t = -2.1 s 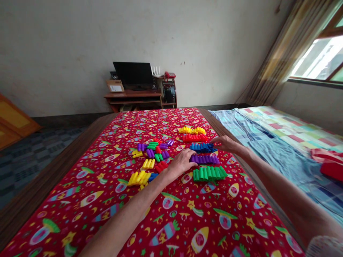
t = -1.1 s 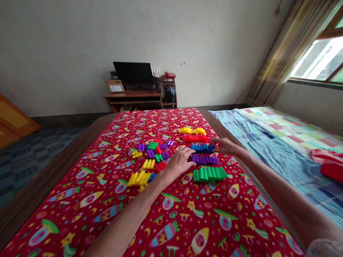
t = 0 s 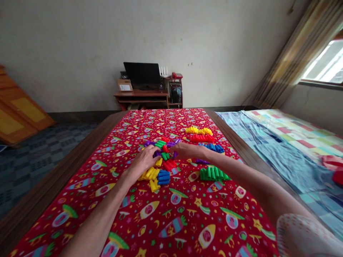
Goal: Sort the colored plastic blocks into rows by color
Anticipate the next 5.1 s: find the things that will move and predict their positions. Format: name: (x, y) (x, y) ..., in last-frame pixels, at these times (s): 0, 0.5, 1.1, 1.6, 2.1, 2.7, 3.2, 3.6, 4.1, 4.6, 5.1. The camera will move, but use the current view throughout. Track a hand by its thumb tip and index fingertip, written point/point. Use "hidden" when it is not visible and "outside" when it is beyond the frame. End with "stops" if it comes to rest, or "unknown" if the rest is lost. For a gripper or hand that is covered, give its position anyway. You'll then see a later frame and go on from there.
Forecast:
purple plastic block: (170, 152) (167, 152) (186, 163) (194, 171) (214, 159) (219, 154) (219, 157) (223, 159) stops
green plastic block: (166, 156) (166, 156) (166, 156) (166, 156) (166, 156) (166, 156) (166, 156) (166, 156) (166, 156) (175, 143) (169, 156)
red plastic block: (165, 149) (165, 149) (165, 149) (165, 149) (165, 149) (165, 149) (165, 149) (165, 149) (165, 149) (163, 154) (161, 159)
left hand: (159, 156)/(161, 152) (169, 155)/(170, 146) (189, 168)/(188, 149) (199, 176)/(195, 152) (198, 169)/(197, 154) (184, 158)/(191, 151) (183, 157)/(190, 151) (158, 149)/(162, 146) (161, 155)/(160, 150) (164, 146)/(164, 148) (159, 152)/(155, 154)
right hand: (175, 157)/(172, 156) (210, 160)/(207, 157) (200, 167)/(194, 161) (197, 178)/(190, 170) (212, 162)/(206, 158) (218, 156)/(218, 158) (218, 159)/(217, 163) (222, 154)/(217, 155) (173, 182)/(177, 187) (182, 165)/(177, 158) (179, 169)/(174, 165)

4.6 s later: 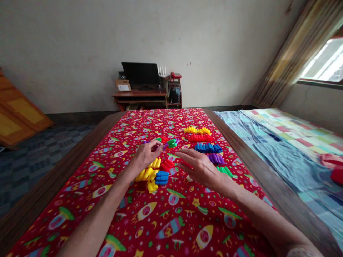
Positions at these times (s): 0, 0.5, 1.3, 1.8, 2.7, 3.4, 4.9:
purple plastic block: (155, 148) (152, 157) (178, 160) (208, 153) (208, 155) (211, 156) hidden
purple plastic block: (169, 145) (169, 145) (169, 145) (169, 145) (169, 145) (170, 145) (222, 157)
green plastic block: (171, 143) (167, 157) stops
red plastic block: (161, 154) (158, 159) hidden hidden hidden hidden (160, 163)
left hand: (162, 146)/(162, 149) (156, 152)/(152, 154) unknown
right hand: (179, 166)/(173, 159) (176, 170)/(171, 165) (177, 167)/(173, 156) (208, 157)/(205, 152) (207, 160)/(204, 152) (215, 138)/(212, 142) (223, 162)/(217, 154)

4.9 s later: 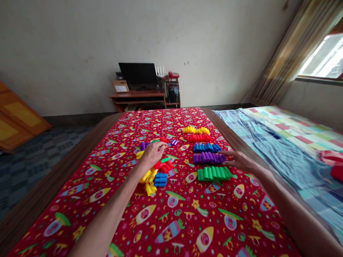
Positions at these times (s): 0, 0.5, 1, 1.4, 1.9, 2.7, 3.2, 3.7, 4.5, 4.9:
purple plastic block: (174, 142) (177, 144) (198, 160) (222, 154) (222, 158) stops
green plastic block: (166, 160) (166, 160) (166, 160) (166, 160) (166, 160) (180, 160) (185, 158) (193, 171) hidden hidden
red plastic block: (158, 164) (158, 164) (158, 164) (158, 164) (158, 164) (168, 164) (175, 164) (171, 168) (169, 167) (168, 166)
left hand: (165, 146)/(169, 146) (179, 145)/(179, 146) (195, 166)/(194, 165) (174, 152)/(177, 153) (164, 150)/(169, 150) (174, 167)/(178, 158) (179, 164)/(180, 160) (173, 170)/(175, 164) (167, 168)/(173, 163) (162, 167)/(170, 161)
right hand: (222, 162)/(217, 153) (230, 152)/(225, 149) (202, 158)/(199, 160) (220, 150)/(218, 153) (220, 148)/(223, 154) (185, 165)/(182, 163) (190, 156)/(187, 155) (195, 164)/(194, 168) (188, 175)/(189, 179) (187, 177)/(190, 181)

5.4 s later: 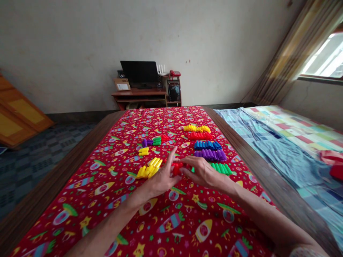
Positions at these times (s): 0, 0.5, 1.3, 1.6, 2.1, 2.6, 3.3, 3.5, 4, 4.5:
red plastic block: (177, 168) (205, 130) hidden hidden (202, 132) stops
left hand: (179, 175)/(178, 147) (162, 166)/(169, 158) (167, 165)/(169, 160) (166, 166)/(169, 158) (169, 167)/(171, 155) stops
right hand: (182, 169)/(179, 168) (207, 130)/(210, 134) (189, 135)/(190, 140) (192, 131)/(189, 131) (203, 134)/(196, 132) (203, 132)/(197, 133) unknown

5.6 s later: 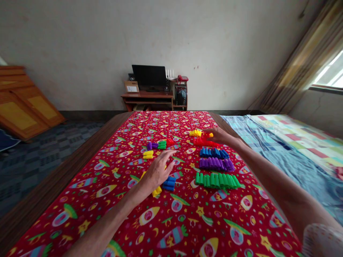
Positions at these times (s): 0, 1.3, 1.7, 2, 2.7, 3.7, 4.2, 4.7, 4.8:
red plastic block: (170, 142) (193, 132) (219, 139) (218, 139) (216, 142) stops
yellow plastic block: (148, 155) (150, 156) (150, 155) (150, 155) (158, 153) (166, 155) (201, 126) (201, 131) (201, 131)
left hand: (173, 160)/(177, 152) (150, 158)/(155, 152) (150, 157)/(155, 152) (150, 157)/(154, 152) (159, 153)/(156, 146) (170, 157)/(170, 150) (156, 168)/(157, 162) (160, 175)/(163, 167) (160, 173)/(163, 166)

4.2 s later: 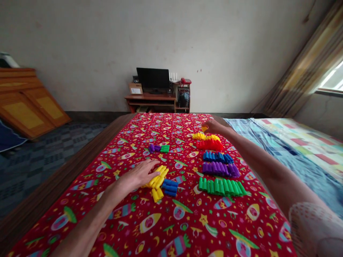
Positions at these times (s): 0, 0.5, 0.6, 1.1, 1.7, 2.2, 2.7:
yellow plastic block: (162, 171) (165, 172) (165, 171) (166, 169) (178, 146) (212, 133) (212, 136)
yellow plastic block: (156, 181) (156, 181) (156, 181) (156, 181) (156, 181) (159, 177) (160, 163)
left hand: (158, 172)/(159, 165) (162, 179)/(166, 170) (162, 176)/(165, 169) (166, 172)/(166, 163) (167, 164)/(165, 158) (156, 182)/(164, 169) (162, 168)/(164, 154)
right hand: (204, 132)/(200, 129) (205, 138)/(202, 135) (205, 138)/(202, 135) (186, 142)/(188, 143) (182, 150)/(178, 145) (213, 136)/(208, 134) unknown

